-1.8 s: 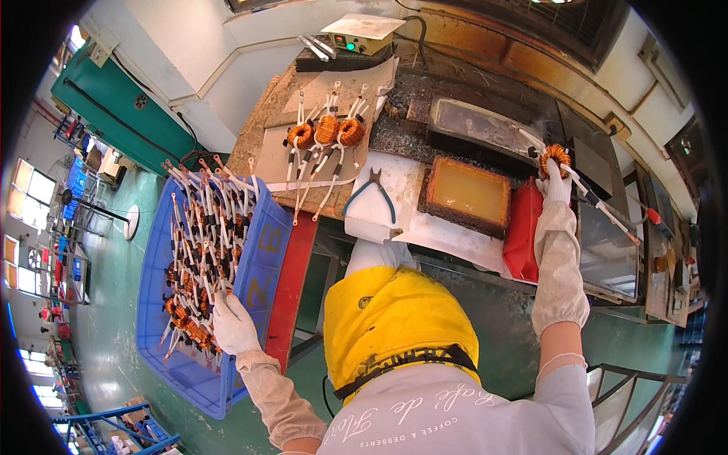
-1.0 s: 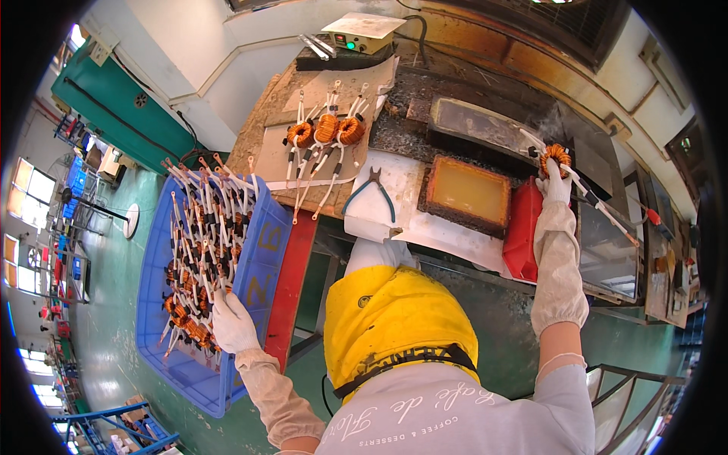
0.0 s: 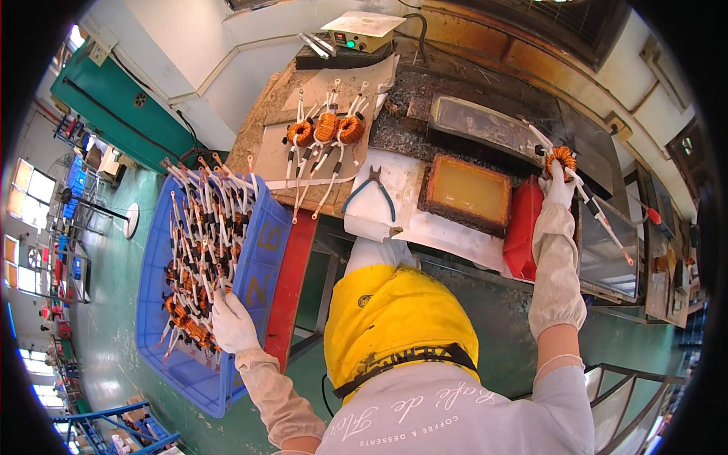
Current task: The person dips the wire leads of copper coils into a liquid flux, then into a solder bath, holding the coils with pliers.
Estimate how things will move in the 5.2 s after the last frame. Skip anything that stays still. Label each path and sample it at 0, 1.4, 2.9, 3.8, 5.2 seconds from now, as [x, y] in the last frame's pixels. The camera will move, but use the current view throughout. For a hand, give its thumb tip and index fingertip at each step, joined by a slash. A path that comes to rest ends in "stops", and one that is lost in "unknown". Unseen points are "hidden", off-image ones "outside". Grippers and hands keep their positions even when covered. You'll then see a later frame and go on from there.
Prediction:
copper coil with white leads: [560, 163] [571, 164] [599, 254] [600, 259] [566, 234]
left hand: [227, 296]/[218, 290] [228, 293]/[219, 288] [583, 227]/[614, 214] [583, 226]/[599, 200] [559, 233]/[562, 231]
right hand: [555, 159]/[559, 162] [565, 162]/[569, 166] [606, 264]/[604, 257] [603, 273]/[601, 270] [569, 247]/[559, 233]

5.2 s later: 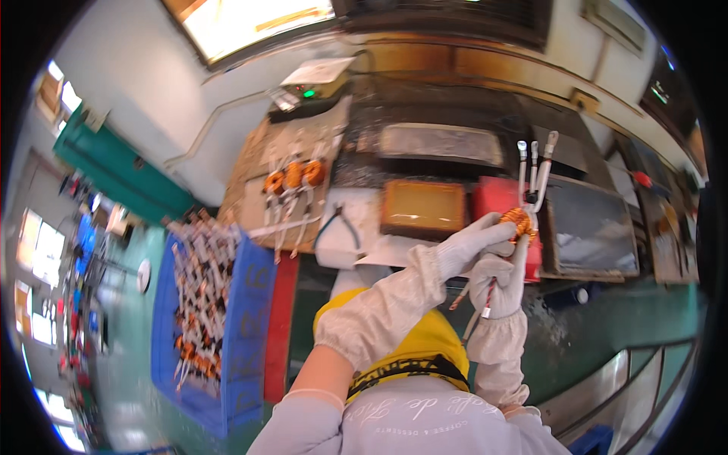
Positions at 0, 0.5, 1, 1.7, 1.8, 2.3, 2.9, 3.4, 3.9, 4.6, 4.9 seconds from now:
copper coil with white leads: [518, 224] [351, 189] [338, 186] [326, 204] [327, 205] [330, 209] [298, 199] [274, 184] [281, 184] stops
left hand: [508, 225]/[514, 223] [360, 193]/[361, 181] [340, 190]/[347, 182] [335, 220]/[320, 204] [336, 221]/[321, 206] [340, 226]/[325, 209] [310, 209]/[297, 203] [290, 185]/[277, 185] [296, 190]/[273, 184] [443, 248]/[441, 226] [468, 274]/[473, 263]
right hand: [525, 237]/[507, 225] [427, 255]/[415, 241] [376, 161]/[357, 140] [415, 144]/[397, 125] [412, 141]/[385, 120] [416, 136]/[385, 112] [502, 166]/[505, 153] [530, 198]/[531, 188] [531, 200]/[530, 190] [496, 242]/[453, 234] [494, 284]/[477, 269]

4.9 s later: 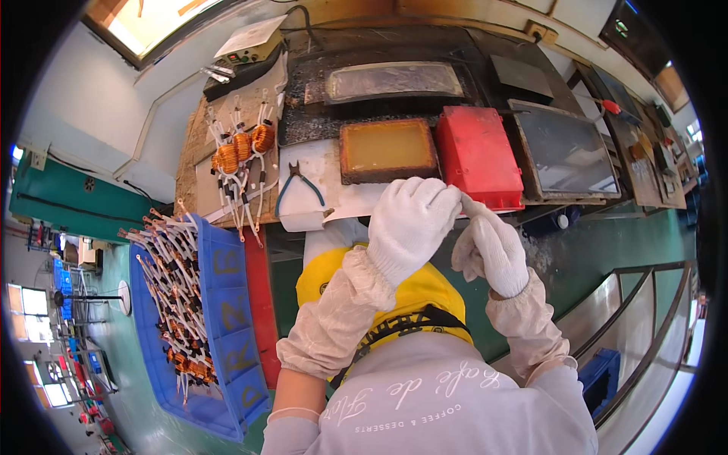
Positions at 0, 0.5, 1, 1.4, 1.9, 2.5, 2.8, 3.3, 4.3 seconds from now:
left hand: [449, 209]/[453, 196] [470, 243]/[467, 241] [505, 241]/[508, 226] [504, 248]/[499, 249] [502, 269]/[497, 265] [512, 254]/[502, 252] [507, 270]/[498, 271] [517, 245]/[508, 238] [513, 247]/[506, 242]
right hand: [482, 216]/[458, 203] [552, 212]/[523, 216] [540, 233]/[508, 236] [530, 230]/[510, 246] [560, 229]/[538, 237] [554, 232]/[533, 229] [571, 226]/[545, 226] [552, 232]/[522, 239] [537, 241]/[519, 235]

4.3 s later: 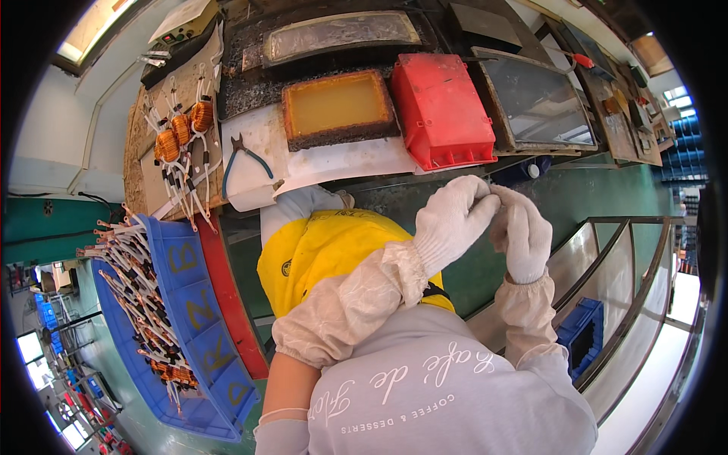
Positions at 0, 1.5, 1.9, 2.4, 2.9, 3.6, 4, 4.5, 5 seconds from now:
flat metal scraper: [489, 52] [489, 52] [489, 52] [489, 52] [489, 52] [489, 52] [497, 54] [486, 59] outside
left hand: [491, 206]/[482, 201] [484, 222]/[482, 217] [497, 213]/[490, 207] [476, 258]/[474, 252] [450, 242]/[437, 232] [187, 312]/[169, 310] [185, 325]/[180, 328] [189, 332]/[184, 335] [189, 329]/[188, 338]
right hand: [520, 201]/[497, 193] [559, 180]/[535, 189] [537, 186]/[507, 201] [556, 170]/[532, 176] [479, 215]/[476, 204] [392, 169]/[378, 159] [511, 46]/[509, 41] [489, 49]/[490, 51] outside

